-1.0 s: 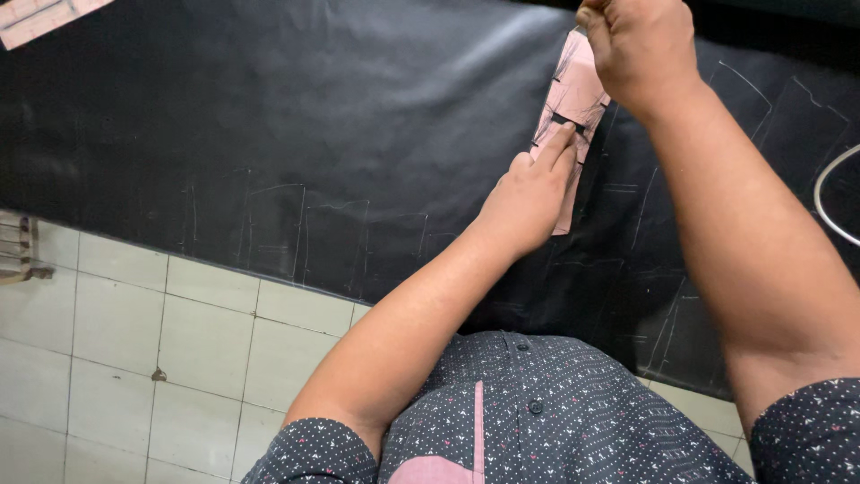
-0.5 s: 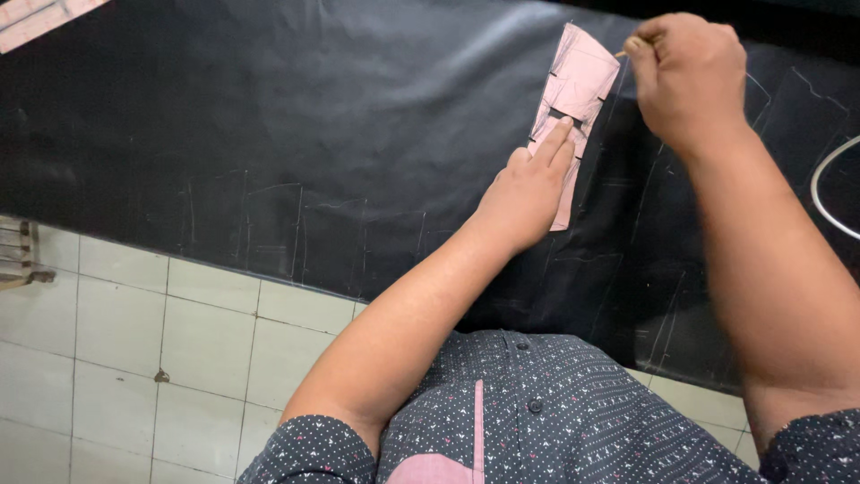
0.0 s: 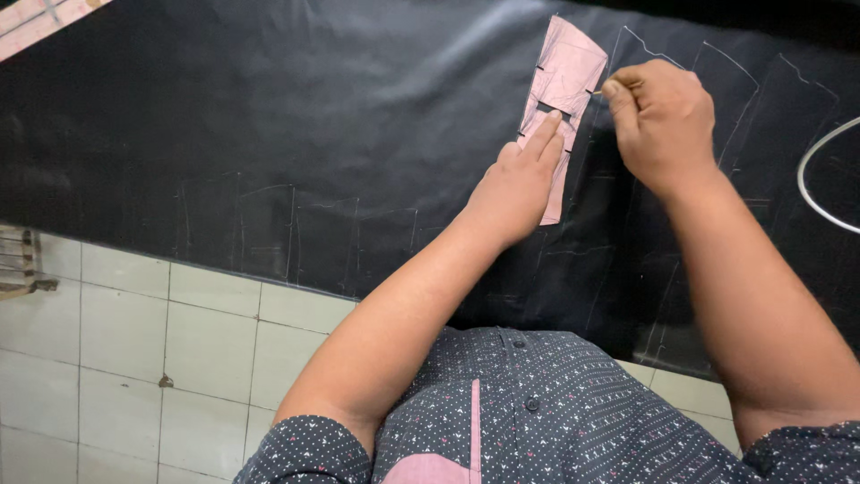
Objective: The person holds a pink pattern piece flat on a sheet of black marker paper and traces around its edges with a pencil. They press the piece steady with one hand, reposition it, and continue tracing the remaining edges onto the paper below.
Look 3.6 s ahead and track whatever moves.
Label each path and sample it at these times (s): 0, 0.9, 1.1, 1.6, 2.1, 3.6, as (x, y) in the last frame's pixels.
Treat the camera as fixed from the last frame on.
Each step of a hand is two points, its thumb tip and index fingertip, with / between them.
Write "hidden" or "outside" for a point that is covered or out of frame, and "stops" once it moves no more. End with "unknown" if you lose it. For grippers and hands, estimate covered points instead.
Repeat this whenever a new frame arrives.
thin brown pencil: (601, 93) (582, 154) (579, 179) (558, 230) (522, 232) (570, 115)
left hand: (537, 181)/(557, 132) (532, 177)/(558, 136) (530, 182)/(559, 138) (534, 201)/(560, 140) (534, 200)/(561, 140) (543, 193)/(574, 157)
right hand: (617, 87)/(620, 93) (592, 156)/(595, 151) (588, 189)/(590, 184) (564, 237)/(567, 232) (525, 245)/(529, 234) (578, 117)/(580, 112)

